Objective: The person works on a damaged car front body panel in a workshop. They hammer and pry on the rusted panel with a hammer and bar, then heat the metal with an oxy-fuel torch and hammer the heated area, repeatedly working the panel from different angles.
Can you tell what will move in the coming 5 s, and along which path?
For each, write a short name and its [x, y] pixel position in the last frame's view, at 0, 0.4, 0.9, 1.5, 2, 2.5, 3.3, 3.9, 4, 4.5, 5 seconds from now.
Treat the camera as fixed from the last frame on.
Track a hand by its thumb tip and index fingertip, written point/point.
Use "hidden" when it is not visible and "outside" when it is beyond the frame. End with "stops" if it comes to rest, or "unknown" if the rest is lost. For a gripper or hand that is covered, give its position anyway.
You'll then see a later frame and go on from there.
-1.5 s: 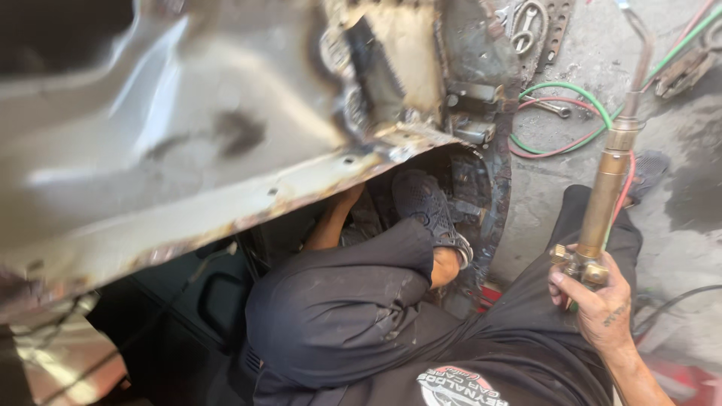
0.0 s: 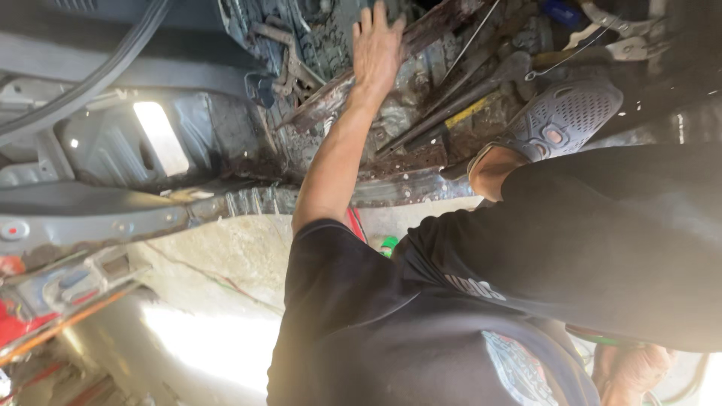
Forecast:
brass oxy-fuel torch with red and green hoses: hidden [679, 345] [714, 312] [645, 306] [634, 289] [618, 264] [633, 272] [648, 289] [651, 286] [631, 293] [620, 282]
ball-peen hammer: [465, 97] [473, 94] [494, 73] [528, 40] [514, 48] [516, 53] [576, 48] [577, 87] [582, 119] [582, 160] [653, 68]
left hand: [394, 42]/[401, 13] [462, 114]/[462, 93] [445, 133]/[441, 112] outside outside [648, 5]/outside [594, 52]/[595, 45] [546, 99]/[571, 69] [559, 127]/[590, 101] [558, 166]/[598, 175] [692, 26]/[718, 37]
right hand: [647, 322]/[660, 304] [640, 327]/[659, 317] [611, 314]/[619, 308] [565, 303]/[578, 298] [560, 291]/[573, 285] [551, 277]/[560, 266] [562, 292]/[574, 284] [579, 307]/[596, 293] [576, 308]/[593, 293] [558, 307]/[571, 300] [548, 292]/[558, 287]

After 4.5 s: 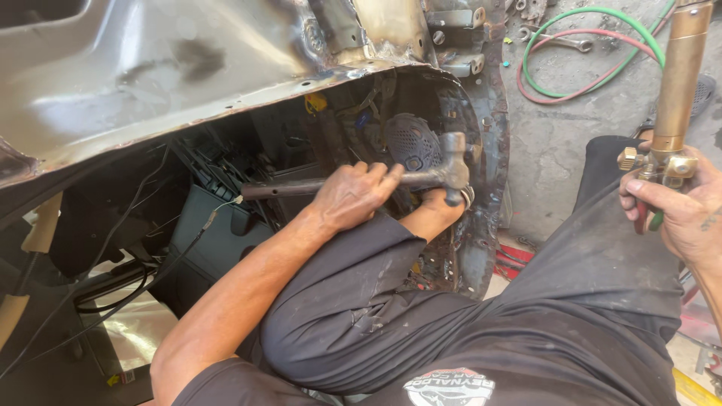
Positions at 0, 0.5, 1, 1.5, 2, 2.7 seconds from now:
brass oxy-fuel torch with red and green hoses: [680, 73] [695, 60] [684, 61] [664, 93] [680, 172] [665, 148]
ball-peen hammer: [372, 182] [356, 107] [348, 116] [376, 180] [353, 189] [355, 179]
left hand: [372, 197]/[395, 165] [335, 91]/[344, 75] [315, 91]/[314, 70] [386, 189]/[381, 180] [363, 198]/[349, 191] [361, 194]/[350, 184]
right hand: [634, 184]/[646, 158] [633, 173]/[647, 150] [626, 165]/[638, 145] [619, 177]/[634, 152] [663, 208]/[667, 186] [667, 265]/[668, 259]

